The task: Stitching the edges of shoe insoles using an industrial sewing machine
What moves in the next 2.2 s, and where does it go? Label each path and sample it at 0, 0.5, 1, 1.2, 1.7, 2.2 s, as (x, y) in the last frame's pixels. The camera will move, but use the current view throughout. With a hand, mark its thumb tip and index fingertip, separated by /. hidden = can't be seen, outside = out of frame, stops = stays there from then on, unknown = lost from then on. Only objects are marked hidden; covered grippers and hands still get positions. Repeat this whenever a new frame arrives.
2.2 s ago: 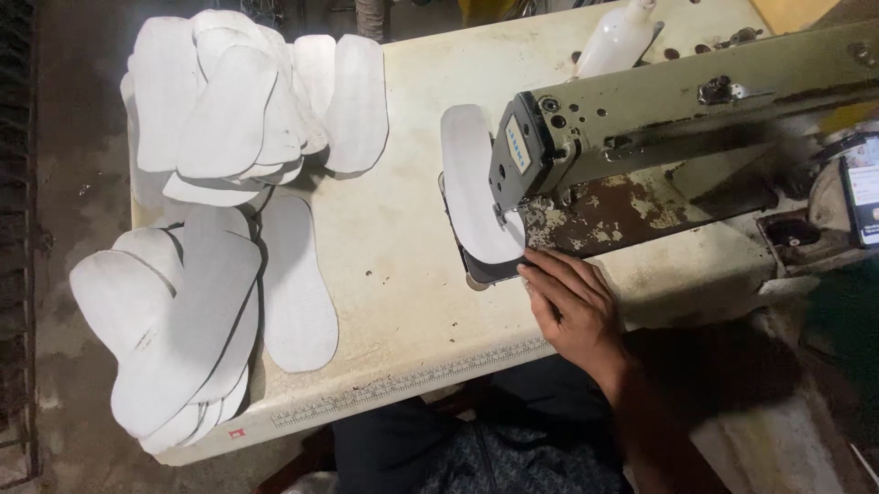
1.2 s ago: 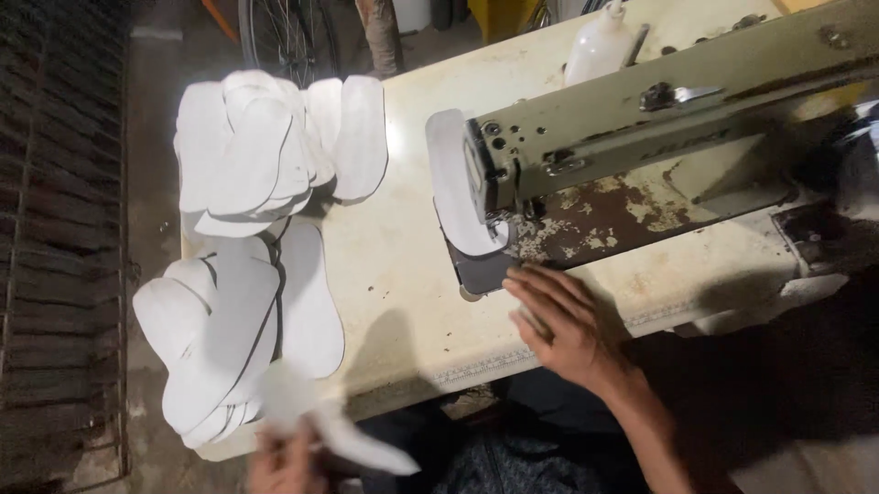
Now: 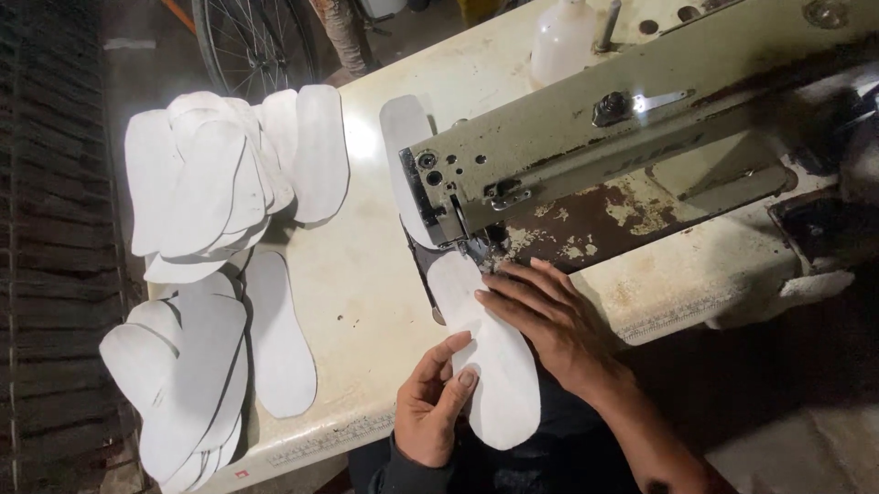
white shoe insole: (404, 165) (404, 165) (377, 178) (365, 247) (147, 432) (175, 380)
white shoe insole: (483, 350) (480, 333) (477, 326) (471, 315) (463, 299) (457, 282)
left hand: (470, 374)/(467, 340) (412, 322)/(408, 285) (419, 262)/(400, 228) (386, 323)/(386, 292) outside outside
right hand: (509, 314)/(479, 296) (504, 318)/(477, 306) (503, 316)/(475, 307) (494, 329)/(479, 309) (512, 327)/(476, 302) (525, 325)/(486, 307)

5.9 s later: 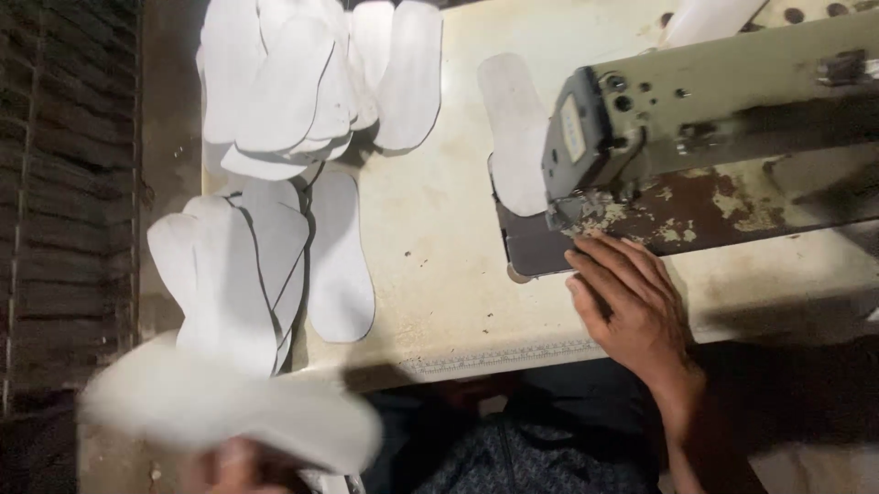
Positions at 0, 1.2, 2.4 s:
white shoe insole: (515, 134) (515, 134) (483, 96)
white shoe insole: (231, 408) (566, 308) (550, 259)
left hand: (240, 439)/(224, 419) (534, 335)/(521, 292) (468, 189)/(481, 144)
right hand: (573, 279)/(570, 254) (595, 298)/(571, 278) (606, 310)/(569, 274)

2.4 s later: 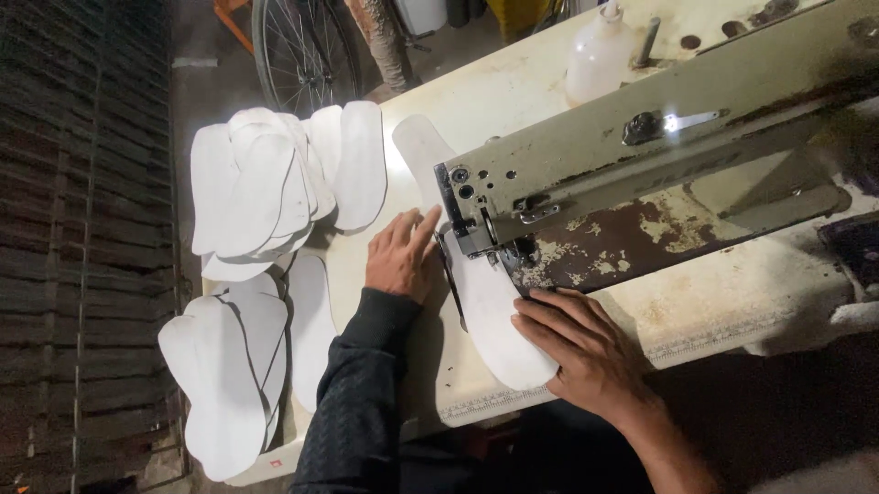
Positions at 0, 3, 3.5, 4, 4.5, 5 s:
white shoe insole: (424, 167) (231, 384) stops
white shoe insole: (497, 309) (454, 230) (445, 191) stops
white shoe insole: hidden hidden hidden (276, 446) (505, 400) (526, 364)
right hand: (565, 348)/(516, 320) (532, 317)/(522, 310) (526, 322)/(517, 311) (514, 350)/(505, 322) (526, 391)/(495, 374) (544, 355)/(512, 337)

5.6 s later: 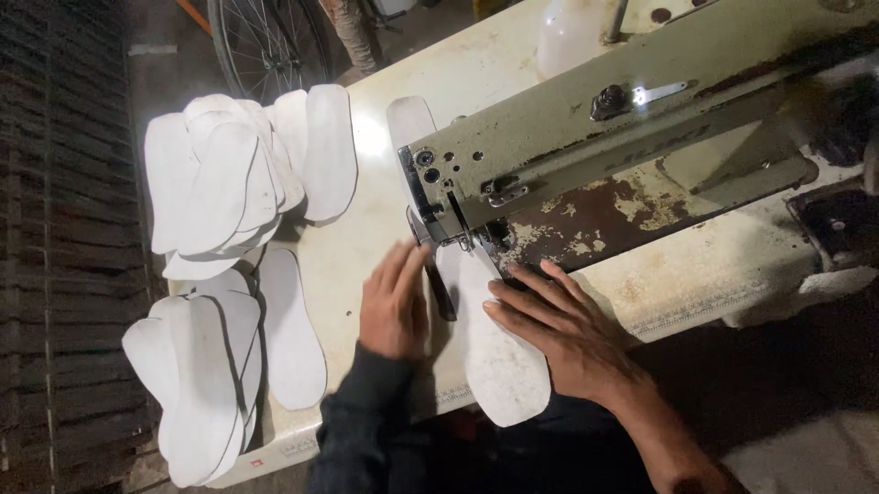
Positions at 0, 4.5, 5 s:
white shoe insole: (494, 333) (422, 180) (422, 180)
right hand: (533, 331)/(487, 307) (502, 309)/(496, 282) (496, 310)/(490, 282)

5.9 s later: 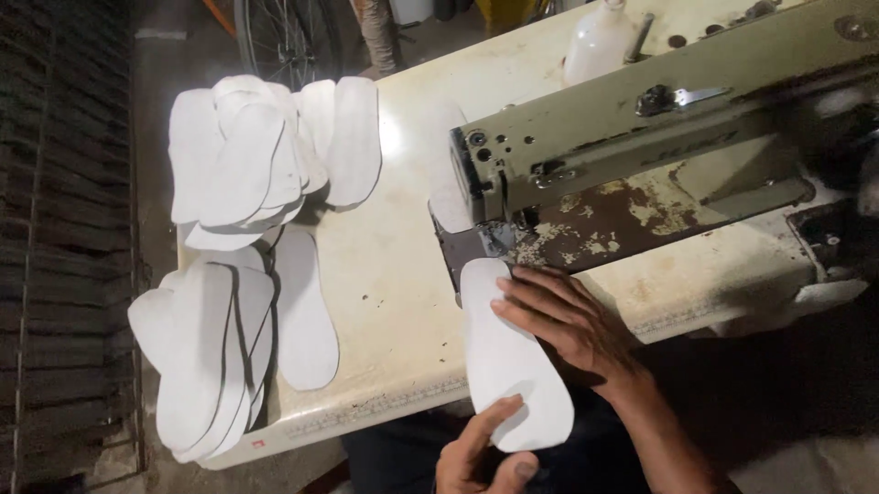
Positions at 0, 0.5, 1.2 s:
white shoe insole: (511, 357) (515, 347) (504, 325)
left hand: (529, 454)/(514, 402) (479, 337)/(482, 297) (437, 260)/(437, 226)

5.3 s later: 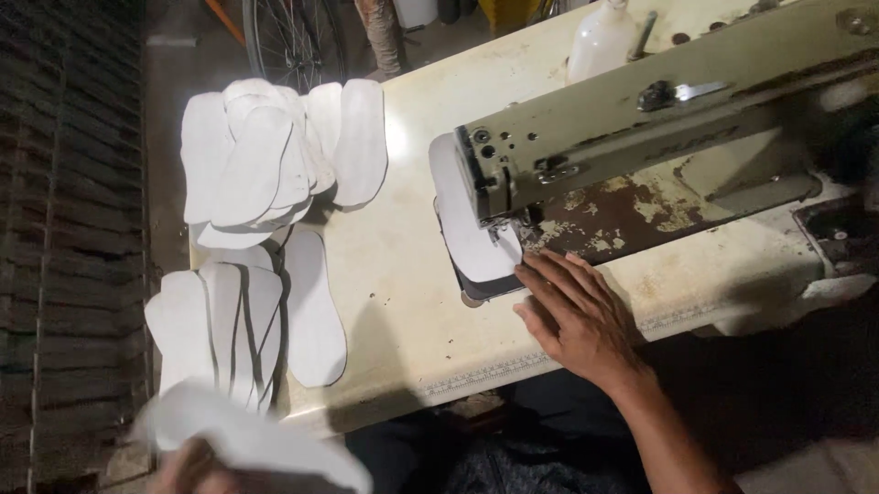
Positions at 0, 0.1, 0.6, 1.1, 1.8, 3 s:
white shoe insole: (467, 213) (473, 213) (482, 199) (482, 199) (482, 199) (442, 157)
white shoe insole: (254, 436) (362, 398) (526, 358) (515, 368) (513, 341) (502, 303)
left hand: (202, 454)/(209, 436) (313, 396)/(296, 371) (498, 363)/(479, 315) (493, 399)/(492, 372) (488, 371)/(488, 338) (400, 252)/(411, 210)
right hand: (518, 308)/(517, 267) (515, 313)/(517, 269) (535, 317)/(508, 298) (534, 316)/(511, 300) (542, 318)/(515, 291) (524, 319)/(512, 282)

